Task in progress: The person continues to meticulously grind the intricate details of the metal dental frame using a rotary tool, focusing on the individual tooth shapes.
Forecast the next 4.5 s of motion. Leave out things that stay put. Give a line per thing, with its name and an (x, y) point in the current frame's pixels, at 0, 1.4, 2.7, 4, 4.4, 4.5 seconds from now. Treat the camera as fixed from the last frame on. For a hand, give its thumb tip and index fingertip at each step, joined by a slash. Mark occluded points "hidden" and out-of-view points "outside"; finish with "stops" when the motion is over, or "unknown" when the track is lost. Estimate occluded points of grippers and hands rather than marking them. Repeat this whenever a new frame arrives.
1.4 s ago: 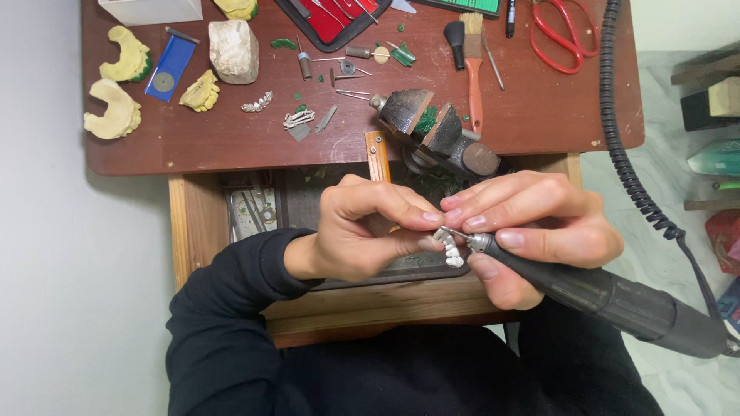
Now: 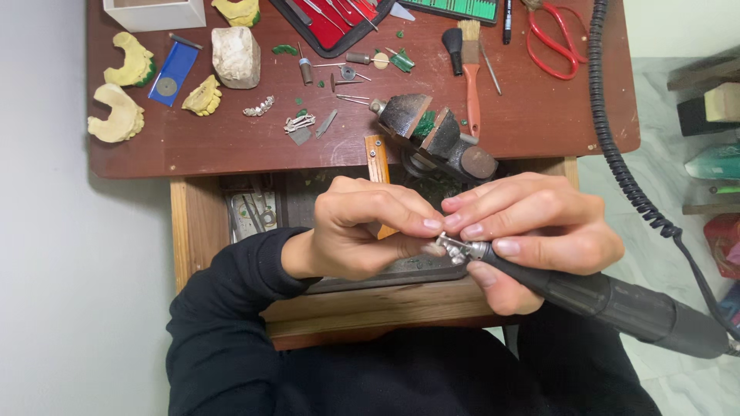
black rotary tool: (595, 295) (590, 303) (587, 303) (598, 240) stops
silver metal dental frame: (452, 248) (452, 248) (452, 251) (429, 255) stops
left hand: (438, 253)/(430, 230) (439, 258)/(429, 236) (439, 260)/(428, 240) (421, 249)/(424, 232) stops
right hand: (478, 256)/(504, 250) (478, 263)/(502, 253) (480, 285)/(499, 256) (479, 242)/(500, 224) stops

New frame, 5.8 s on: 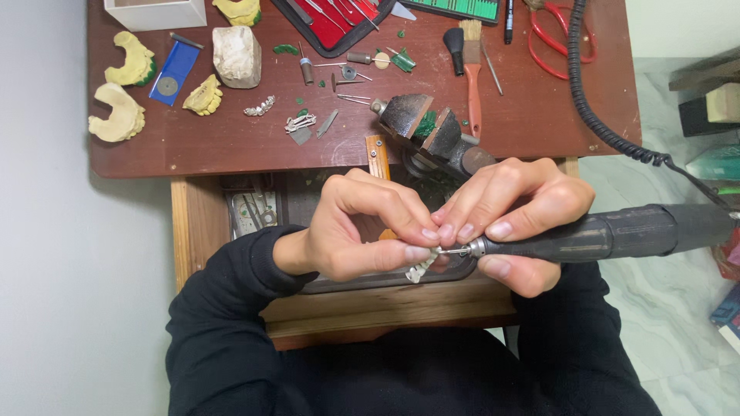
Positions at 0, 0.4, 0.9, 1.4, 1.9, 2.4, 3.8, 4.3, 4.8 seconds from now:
black rotary tool: (601, 236) (601, 236) (595, 229) (591, 245) (595, 242) (594, 276) stops
silver metal dental frame: (422, 266) (420, 264) (426, 258) (432, 256) (436, 238) (431, 222) (429, 228) stops
left hand: (427, 256)/(425, 245) (425, 255)/(424, 247) (426, 251)/(431, 240) (426, 257)/(427, 243) (429, 239)/(427, 218) (437, 240)/(416, 223) (437, 249)/(413, 235) stops
right hand: (487, 254)/(499, 237) (485, 255)/(494, 238) (494, 252)/(505, 228) (485, 266)/(498, 243) (503, 244)/(522, 223) (481, 252)/(506, 236) (471, 249)/(493, 240) (469, 255)/(495, 246) (470, 251)/(492, 238)

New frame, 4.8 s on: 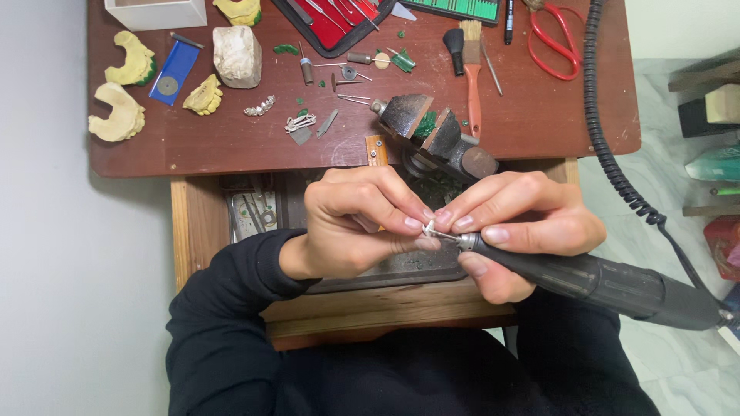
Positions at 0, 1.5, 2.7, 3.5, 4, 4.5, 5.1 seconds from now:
black rotary tool: (591, 278) (598, 252) (602, 260) (600, 271) (606, 241) (600, 273) (598, 258)
left hand: (437, 252)/(413, 235) (437, 251)/(424, 241) (436, 249)/(416, 229) (436, 254)/(415, 232) (437, 255)/(420, 233) (435, 237)/(423, 224) (438, 232)/(422, 221)
right hand: (470, 251)/(492, 238) (484, 246)/(508, 230) (476, 247)/(500, 228) (471, 252)/(496, 237) (486, 248)/(497, 227) (483, 251)/(510, 235) (472, 240)/(497, 218)

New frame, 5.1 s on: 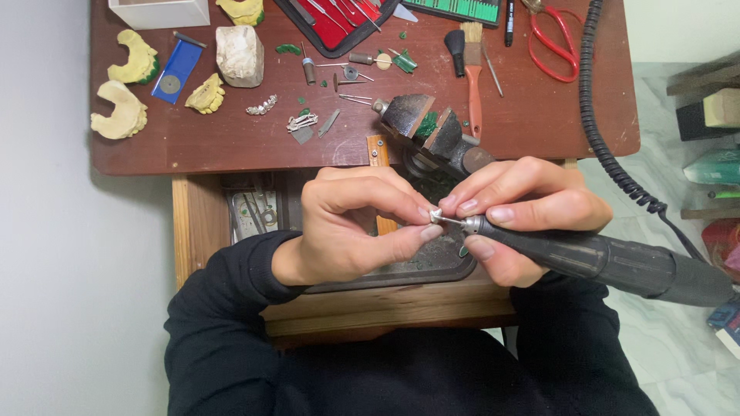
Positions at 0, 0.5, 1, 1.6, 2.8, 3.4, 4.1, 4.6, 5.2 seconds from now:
black rotary tool: (598, 258) (595, 257) (598, 257) (597, 249) (599, 252) (606, 245) (608, 222) (605, 201) (593, 178)
silver metal dental frame: (435, 216) (432, 216) (434, 217) (435, 219) (435, 216) (436, 220) (438, 230) (438, 245) (438, 253)
left hand: (439, 232)/(423, 221) (438, 230)/(422, 219) (440, 232)/(426, 224) (436, 237)/(424, 224) (438, 236)/(424, 223) (441, 239)/(426, 226) (430, 243)/(426, 229) (429, 248)/(429, 239) (431, 253)/(434, 250)
right hand: (473, 240)/(498, 218) (467, 242)/(493, 220) (471, 243)/(496, 221) (482, 237)/(509, 216) (469, 235)/(493, 215) (485, 231)/(507, 213) (494, 232)/(512, 210) (489, 234)/(494, 211) (483, 236)/(484, 210)

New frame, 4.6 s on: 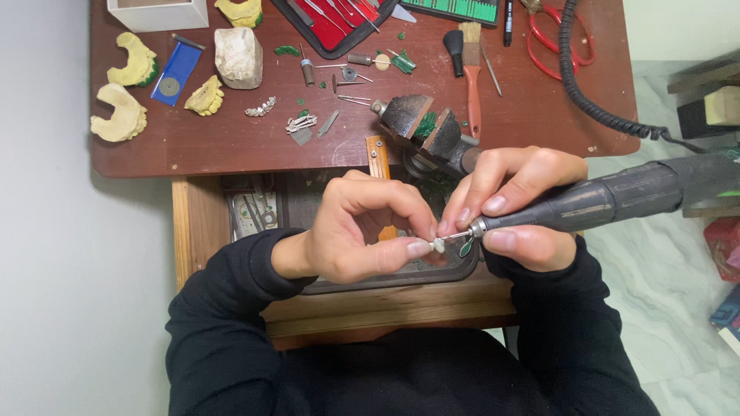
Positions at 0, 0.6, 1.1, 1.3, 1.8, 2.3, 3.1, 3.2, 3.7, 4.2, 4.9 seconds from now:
black rotary tool: (604, 200) (591, 177) (593, 181) (596, 184) (596, 188) stops
right hand: (488, 233)/(493, 211) (482, 236)/(483, 210) (485, 243)/(484, 219) (484, 243)/(485, 219) (489, 247)/(488, 223) (483, 248)/(489, 222) (493, 236)/(494, 209) (487, 234)/(490, 208) (489, 242)/(489, 218) (495, 236)/(494, 209) (486, 238)/(490, 215)

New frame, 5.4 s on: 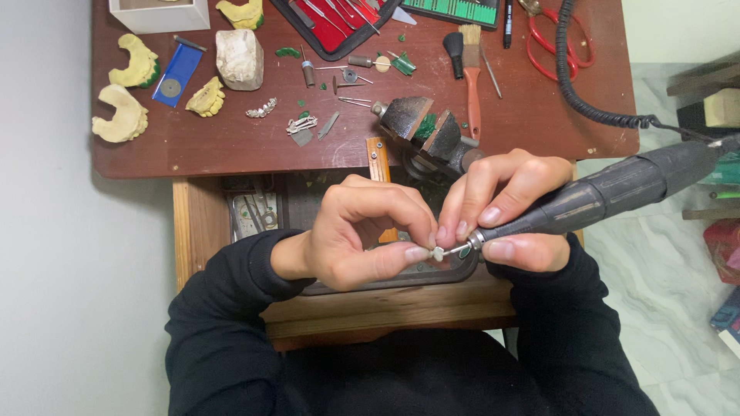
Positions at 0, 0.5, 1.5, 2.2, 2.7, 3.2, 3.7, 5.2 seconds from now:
black rotary tool: (595, 196) (593, 191) (596, 198) (598, 201) (604, 215) (604, 210) (595, 199) (594, 253)
silver metal dental frame: (437, 253) (436, 250) (436, 244) (435, 246) (436, 247) (433, 241) (430, 228) (431, 235)
left hand: (426, 253)/(432, 244) (421, 250)/(427, 244) (426, 242)/(426, 236) (418, 244)/(426, 242) (421, 246)/(426, 240) (422, 240)/(423, 234) (417, 227)/(419, 219) (436, 242)/(426, 231)
right hand: (490, 247)/(491, 224) (496, 236)/(497, 209) (482, 238)/(488, 212) (493, 241)/(501, 212) (481, 244)/(496, 220) (486, 248)/(493, 223) (491, 233)/(500, 205) (483, 252)/(507, 232)

